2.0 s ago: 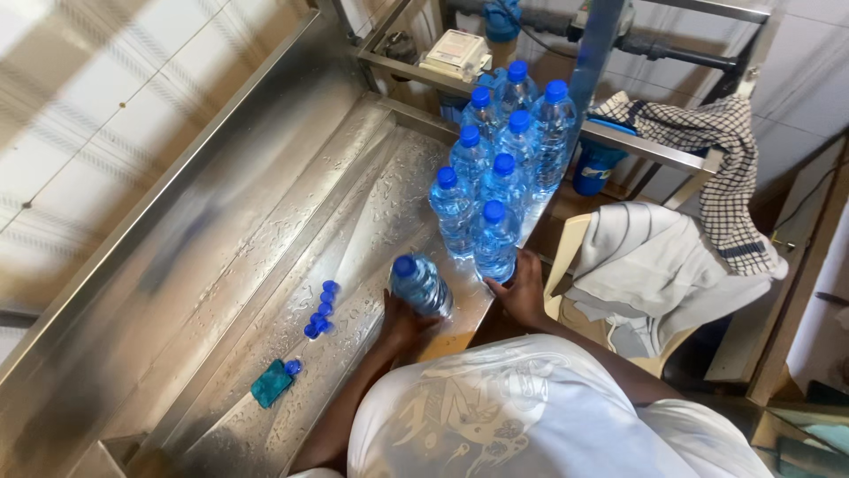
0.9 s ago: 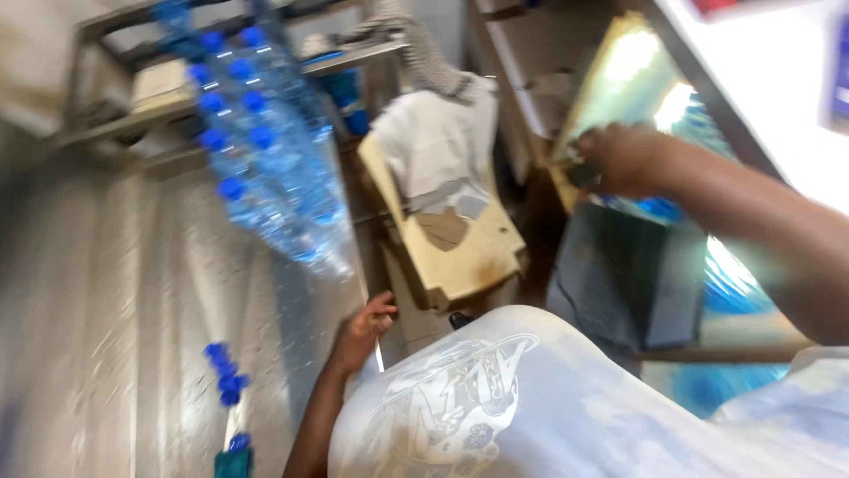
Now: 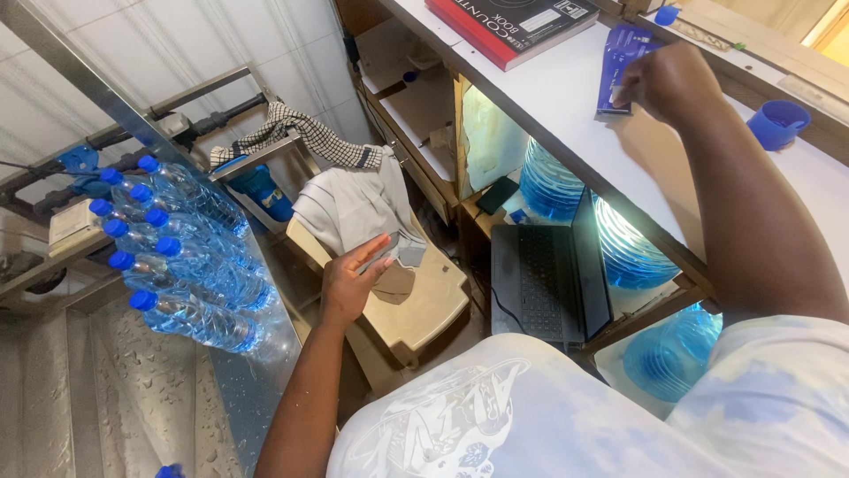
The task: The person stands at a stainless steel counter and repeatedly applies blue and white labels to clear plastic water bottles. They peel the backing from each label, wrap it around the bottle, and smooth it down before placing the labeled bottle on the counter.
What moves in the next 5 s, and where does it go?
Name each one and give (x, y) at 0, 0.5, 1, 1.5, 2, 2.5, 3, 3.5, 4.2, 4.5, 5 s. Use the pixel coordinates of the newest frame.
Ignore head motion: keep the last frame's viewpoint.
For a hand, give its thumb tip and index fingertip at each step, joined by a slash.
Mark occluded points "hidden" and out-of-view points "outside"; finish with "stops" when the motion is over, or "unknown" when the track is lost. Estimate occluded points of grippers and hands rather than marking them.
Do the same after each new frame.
blue and white bottle label: (624, 69) (367, 302) (291, 408) (310, 383) (312, 391) (229, 393) (305, 362) (330, 392) (298, 393) (280, 395) (264, 416)
left hand: (392, 265)/(386, 241) (348, 298)/(340, 281) (265, 394)/(262, 386) (278, 384)/(272, 373) (272, 385)/(274, 378) (137, 453)/(137, 452) (279, 381)/(264, 362) (300, 382)/(303, 371) (309, 403)/(303, 398) (309, 412)/(303, 400) (278, 414)/(286, 412)
right hand: (613, 103)/(606, 91) (375, 281)/(365, 257) (287, 383)/(283, 374) (288, 353)/(290, 337) (281, 390)/(278, 376) (314, 375)/(307, 374) (319, 371)/(315, 360) (324, 369)/(320, 372) (298, 387)/(296, 393) (281, 391)/(288, 394) (278, 443)/(256, 420)

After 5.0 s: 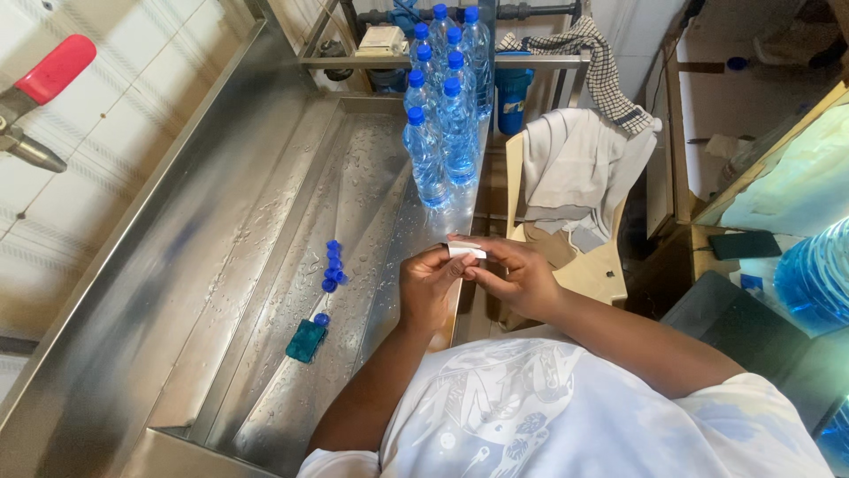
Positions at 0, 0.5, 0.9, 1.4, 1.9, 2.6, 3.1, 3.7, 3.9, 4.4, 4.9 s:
clear water bottle with blue cap: (427, 159) (427, 159) (427, 159) (427, 159) (427, 159) (427, 159) (427, 159) (421, 164) (417, 176) (364, 185) (351, 238)
blue and white bottle label: (464, 250) (408, 253) (417, 258) (376, 262) (380, 195) (438, 162) (444, 170) (518, 161) (542, 154) (513, 162) (465, 243)
white label backing strip: hidden hidden (457, 255) (442, 236) (419, 255) (432, 248) stops
left hand: (470, 257)/(474, 262) (473, 263)/(467, 270) (458, 273)/(454, 278) (362, 295)/(363, 282) (372, 210)/(367, 199) (433, 161)/(428, 152) (387, 188)/(417, 190) (449, 179)/(408, 171) (439, 204)/(424, 197) (370, 225)/(382, 200) (336, 256)/(353, 230)
right hand: (464, 275)/(460, 247) (471, 262)/(454, 254) (468, 250)/(472, 264) (446, 219)/(458, 230) (441, 219)/(457, 221) (439, 178)/(437, 174) (492, 167)/(484, 161) (540, 131)/(549, 132) (548, 132)/(545, 129) (550, 139)/(557, 135) (481, 208)/(480, 210)

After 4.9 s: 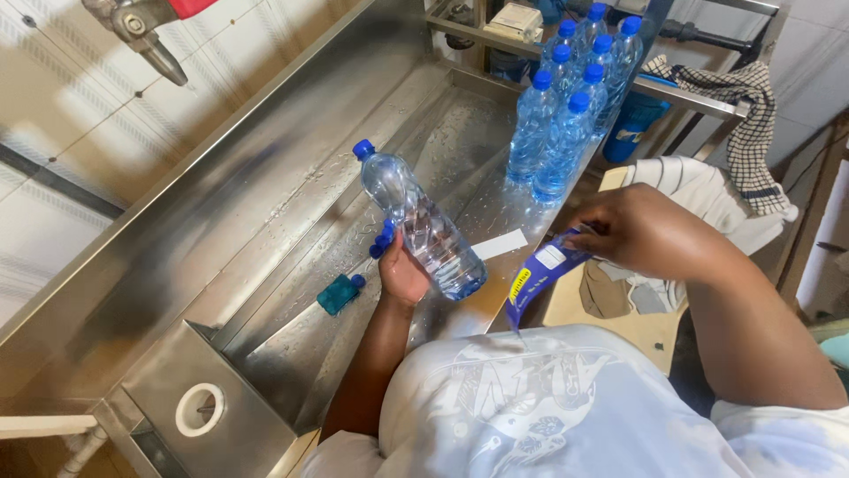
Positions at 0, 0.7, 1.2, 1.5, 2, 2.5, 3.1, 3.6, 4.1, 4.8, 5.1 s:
clear water bottle with blue cap: (421, 223) (416, 227) (408, 229) (410, 233) (406, 239) (390, 250) (403, 246) (404, 246) (404, 248) (395, 246) (393, 246)
blue and white bottle label: (536, 276) (450, 301) (465, 291) (442, 297) (438, 303) (487, 305) (444, 306) (446, 305) (446, 302) (431, 302) (424, 298)
left hand: (399, 234)/(425, 213) (382, 232)/(428, 216) (381, 236)/(421, 217) (381, 241)/(423, 221) (376, 253)/(427, 230) (356, 253)/(405, 228) (373, 259)/(422, 232) (375, 259)/(425, 233) (375, 258)/(425, 232) (361, 255)/(417, 230) (360, 250)/(416, 227)
right hand: (569, 248)/(566, 248) (495, 277)/(492, 276) (489, 270)/(488, 271) (485, 273)/(484, 274) (481, 279)/(478, 280) (499, 285)/(494, 284) (484, 280)/(483, 282) (482, 279)/(483, 280) (482, 274)/(483, 275) (459, 272)/(455, 273) (451, 273)/(450, 274)

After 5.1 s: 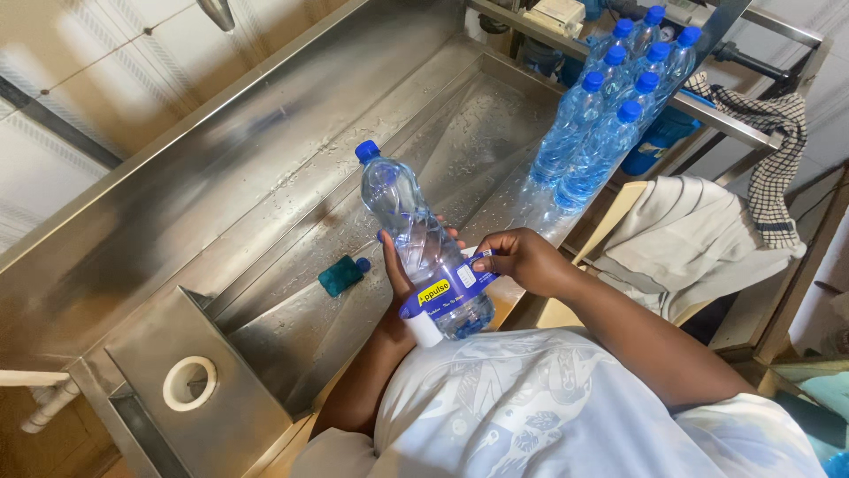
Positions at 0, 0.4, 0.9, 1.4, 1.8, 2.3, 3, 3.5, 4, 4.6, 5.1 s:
clear water bottle with blue cap: (417, 236) (405, 240) (403, 250) (420, 237) (467, 218) (472, 244) (449, 240) (204, 278) (35, 352) (49, 332) (59, 328)
blue and white bottle label: (442, 295) (431, 298) (467, 303) (452, 319) (532, 286) (535, 297) (465, 306) (269, 299) (103, 355) (117, 342) (129, 335)
left hand: (379, 236)/(440, 218) (362, 245)/(426, 218) (388, 277)/(391, 216) (382, 253)/(452, 209) (474, 258)/(449, 208) (490, 263)/(445, 191) (473, 244)/(386, 184) (268, 246)/(113, 266) (71, 295)/outside (92, 276)/outside (106, 288)/outside
right hand: (473, 273)/(472, 273) (459, 274)/(472, 233) (476, 266)/(444, 260) (496, 216)/(439, 259) (475, 235)/(452, 242) (485, 271)/(443, 290) (482, 233)/(462, 233) (472, 236)/(470, 202) (502, 215)/(501, 194) (518, 207)/(519, 194) (523, 202)/(519, 195)

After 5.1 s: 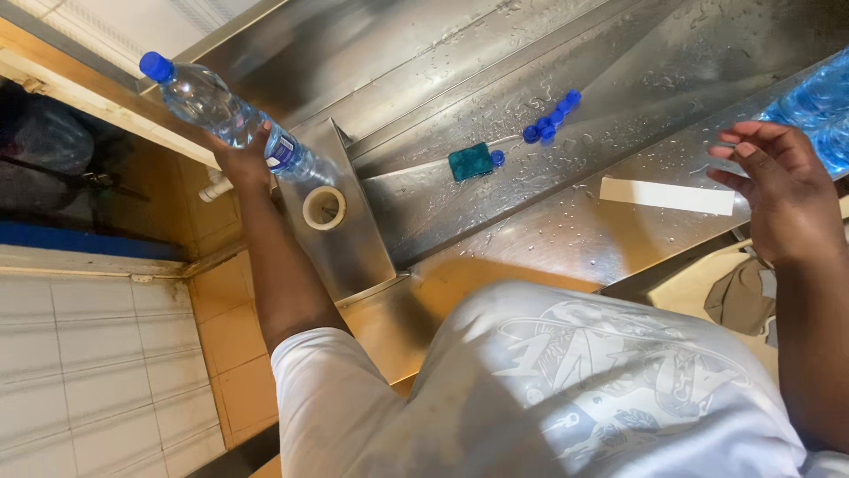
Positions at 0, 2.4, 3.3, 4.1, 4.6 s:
clear water bottle with blue cap: (232, 122) hidden (239, 151) stops
blue and white bottle label: (280, 150) hidden (274, 172) stops
blue and white bottle label: hidden outside (708, 234) (793, 219) (782, 183)
left hand: (270, 101)/(182, 105) (839, 269)/outside (721, 198)/(725, 171) (804, 217)/(790, 196) (773, 159)/(754, 140)
right hand: (742, 149)/(741, 137) outside (738, 209)/(736, 203) (832, 190)/(830, 177) (802, 147)/(787, 142)

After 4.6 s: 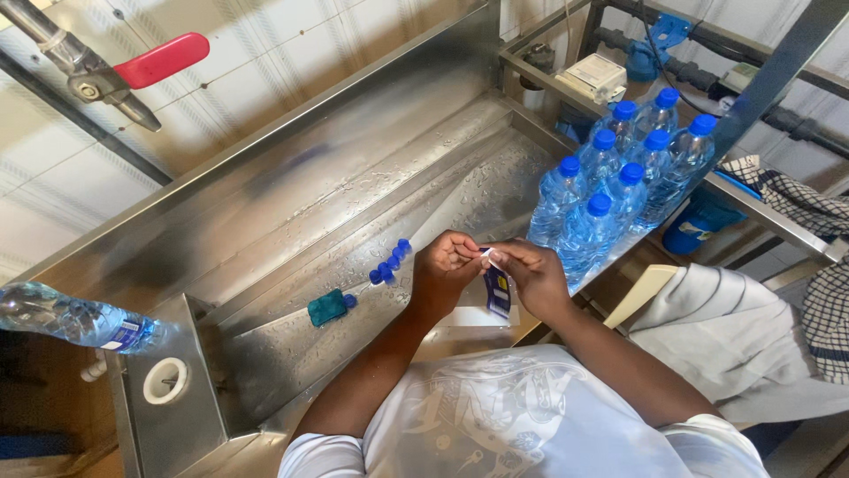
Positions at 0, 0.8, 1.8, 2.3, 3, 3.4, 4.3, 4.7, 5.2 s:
clear water bottle with blue cap: (584, 239) (584, 239) (584, 239) (584, 239) (585, 241) (574, 256) (494, 217) (496, 219) (499, 226)
blue and white bottle label: (496, 283) (411, 260) (425, 265) (512, 257) (726, 353) (727, 381) (512, 324) (536, 315) (513, 306)
left hand: (487, 267)/(474, 256) (470, 264)/(469, 271) (408, 249)/(416, 246) (501, 245)/(504, 240) (602, 292)/(557, 235) (582, 301)/(557, 263) (471, 254)/(521, 248) (469, 248)/(493, 241) (481, 255)/(521, 249)
right hand: (495, 257)/(484, 255) (475, 271)/(465, 254) (521, 278)/(514, 281) (507, 279)/(508, 262) (741, 358)/(748, 352) (774, 393)/(779, 386) (577, 320)/(582, 312) (565, 300)/(574, 296) (572, 304)/(578, 300)

